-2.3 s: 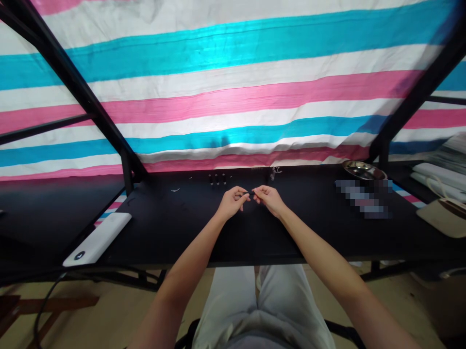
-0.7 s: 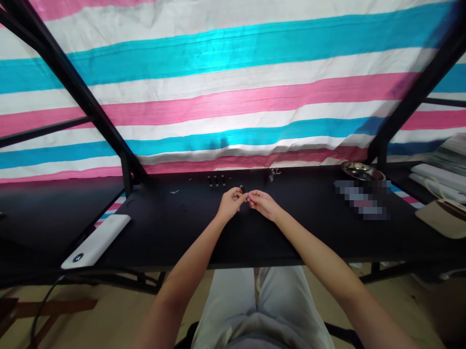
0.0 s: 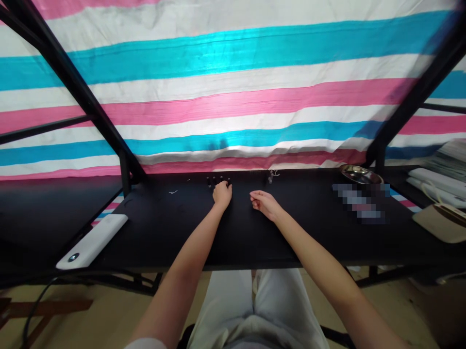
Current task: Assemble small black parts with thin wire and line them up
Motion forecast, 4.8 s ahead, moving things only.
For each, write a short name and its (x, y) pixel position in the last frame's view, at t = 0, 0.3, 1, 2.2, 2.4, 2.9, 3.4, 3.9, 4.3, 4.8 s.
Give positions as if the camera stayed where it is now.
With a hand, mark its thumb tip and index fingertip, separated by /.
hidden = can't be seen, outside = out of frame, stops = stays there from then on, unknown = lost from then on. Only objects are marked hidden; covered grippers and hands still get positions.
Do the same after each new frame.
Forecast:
small black cylindrical part: hidden hidden hidden (267, 180) (267, 181) (247, 192) (241, 191) (236, 188) stops
small translucent gray sleeve: hidden hidden hidden hidden hidden (270, 178) (271, 178) (257, 176) (247, 184) (246, 189)
left hand: (231, 186)/(229, 184) (231, 186)/(229, 186) (231, 187)/(229, 186) (263, 184)/(266, 174) (265, 183)/(264, 180) (250, 192)/(248, 190) (243, 193)/(241, 192) (239, 187)/(236, 188) (235, 183)/(234, 185) (234, 183)/(233, 185)
right hand: (250, 193)/(253, 195) (250, 193)/(253, 195) (252, 192)/(254, 194) (269, 190)/(272, 183) (267, 189)/(270, 183) (262, 187)/(268, 181) (263, 188)/(269, 181) (260, 186)/(255, 183) (253, 196)/(247, 195) (251, 198)/(248, 201)

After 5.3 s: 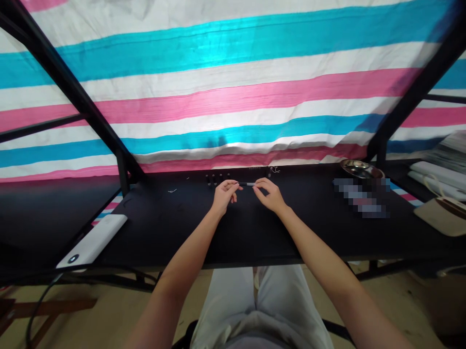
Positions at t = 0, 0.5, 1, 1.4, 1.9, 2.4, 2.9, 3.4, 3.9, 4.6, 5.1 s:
small black cylindrical part: (242, 184) (245, 186) (246, 187) (245, 186) (235, 178) stops
small black part with gray sleeve: hidden hidden hidden hidden hidden hidden hidden hidden (269, 171) (254, 175) (242, 188)
left hand: (239, 184)/(237, 184) (243, 188)/(241, 186) (244, 190)/(242, 187) (243, 190)/(240, 187) (228, 190)/(228, 192) (231, 192)/(231, 194) (232, 192)/(232, 195) (232, 192)/(232, 194) (234, 192)/(234, 195) (237, 191)/(237, 182) (243, 192)/(243, 189)
right hand: (256, 189)/(253, 190) (256, 187)/(255, 182) (251, 192)/(248, 187) (248, 192)/(248, 191) (235, 183)/(238, 183) (235, 184)/(236, 184) (253, 169)/(251, 168) (270, 168)/(272, 168) (269, 170)/(268, 169) (252, 176)/(252, 173) (247, 186)/(244, 181)

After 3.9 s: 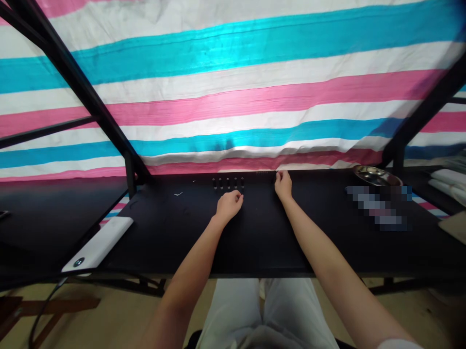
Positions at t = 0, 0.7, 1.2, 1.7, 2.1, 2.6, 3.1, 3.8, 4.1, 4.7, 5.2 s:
small black part with gray sleeve: (278, 175) (263, 180) (251, 194) stops
left hand: (242, 197)/(242, 200) (245, 196)/(246, 187) (252, 198)/(252, 194) (256, 196)/(252, 191) (258, 199)/(255, 194) (258, 201)/(257, 196) (253, 194)/(250, 190) stops
right hand: (279, 174)/(277, 174) (261, 181)/(261, 178) (257, 192)/(254, 186) (261, 190)/(255, 182) (260, 193)/(252, 184) (260, 194)/(252, 182) (264, 188)/(261, 191) (260, 192)/(255, 195) (259, 193)/(256, 196) (259, 194)/(255, 196) (260, 197)/(256, 197)

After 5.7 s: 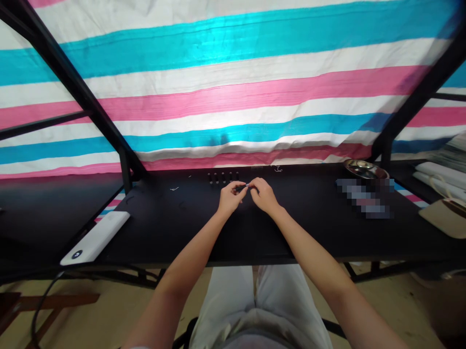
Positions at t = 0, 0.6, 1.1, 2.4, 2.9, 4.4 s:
small black part with gray sleeve: (245, 186) (245, 186) (244, 185) (242, 176) stops
left hand: (248, 189)/(245, 185) (248, 189)/(246, 185) (244, 189)/(243, 186) (244, 196)/(244, 197) (244, 197)/(244, 199) (250, 200)/(249, 203)
right hand: (254, 189)/(249, 190) (253, 190)/(247, 192) (251, 188)/(247, 185) (242, 178)/(242, 177) (246, 184)/(246, 178) (300, 182)/(302, 170)

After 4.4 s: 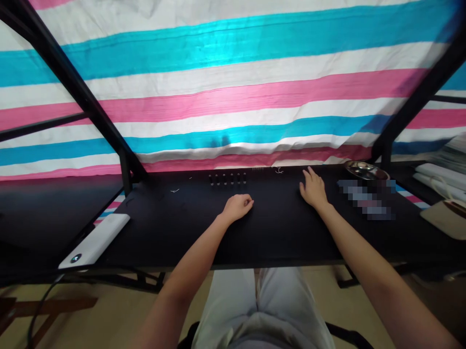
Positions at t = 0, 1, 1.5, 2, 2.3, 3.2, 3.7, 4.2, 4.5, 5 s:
left hand: (253, 202)/(252, 205) (252, 202)/(251, 205) (245, 188)/(243, 186) (246, 185)/(245, 187) (246, 186)/(244, 182) (246, 188)/(245, 184) (245, 186)/(244, 189) (246, 186)/(246, 187) stops
right hand: (302, 184)/(304, 171) (244, 184)/(245, 178) (248, 180)/(248, 179) (254, 186)/(249, 178) (260, 179)/(258, 180) (255, 180)/(257, 190) (255, 180)/(257, 191) (259, 178)/(257, 191) (256, 179)/(259, 195) (255, 179)/(259, 194)

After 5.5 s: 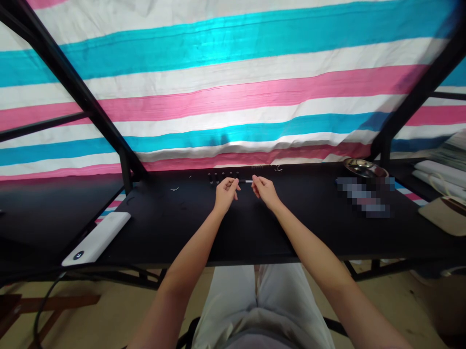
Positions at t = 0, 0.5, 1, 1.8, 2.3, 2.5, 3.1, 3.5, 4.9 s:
small black part with gray sleeve: (245, 181) (245, 183) (244, 183) (245, 185) (262, 175) (267, 171) stops
left hand: (238, 180)/(238, 185) (248, 187)/(242, 187) (246, 186)/(240, 185) (243, 183)/(242, 187) (241, 184)/(241, 187) (243, 189)/(244, 191) stops
right hand: (254, 176)/(254, 188) (250, 181)/(249, 183) (246, 188)/(245, 187) (245, 189)/(245, 189) (257, 177)/(261, 180) (264, 172)/(268, 175) (262, 170)/(263, 171) (262, 171)/(263, 171) (268, 165)/(269, 163)

